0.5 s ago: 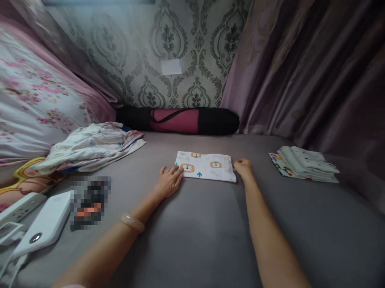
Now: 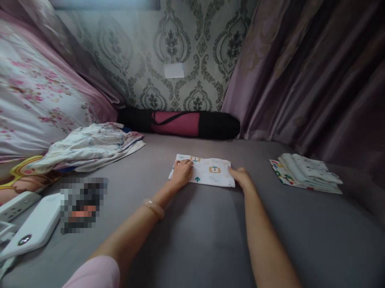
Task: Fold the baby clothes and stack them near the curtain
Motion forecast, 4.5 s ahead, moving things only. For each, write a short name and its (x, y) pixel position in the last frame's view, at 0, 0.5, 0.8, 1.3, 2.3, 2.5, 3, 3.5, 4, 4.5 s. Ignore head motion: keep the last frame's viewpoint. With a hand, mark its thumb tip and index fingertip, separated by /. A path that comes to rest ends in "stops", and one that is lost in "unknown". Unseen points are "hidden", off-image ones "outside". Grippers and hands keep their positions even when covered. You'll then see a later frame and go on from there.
white baby garment with lion print: (203, 171) (203, 170) (203, 169) (201, 168) (186, 167) stops
left hand: (192, 168)/(194, 166) (201, 166)/(203, 161) (203, 167)/(204, 161) (204, 168)/(204, 160) (175, 167)/(176, 169) (179, 165)/(177, 169) (180, 165)/(179, 164) (176, 165)/(175, 166) (175, 166)/(173, 166) (166, 165)/(169, 163)
right hand: (228, 168)/(230, 173) (223, 167)/(223, 170) (225, 169)/(224, 165) (220, 163)/(218, 158) (181, 166)/(183, 158) (187, 161)/(187, 157) (197, 159)/(195, 157) (191, 157)/(191, 153) (185, 161)/(189, 154) (175, 160)/(181, 154)

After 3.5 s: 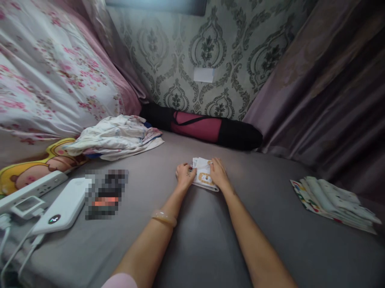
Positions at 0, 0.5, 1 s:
left hand: (195, 169)/(193, 170) (194, 170)/(191, 169) (185, 168)/(187, 166)
right hand: (212, 164)/(211, 159) (204, 167)/(208, 160) (194, 165)/(199, 158)

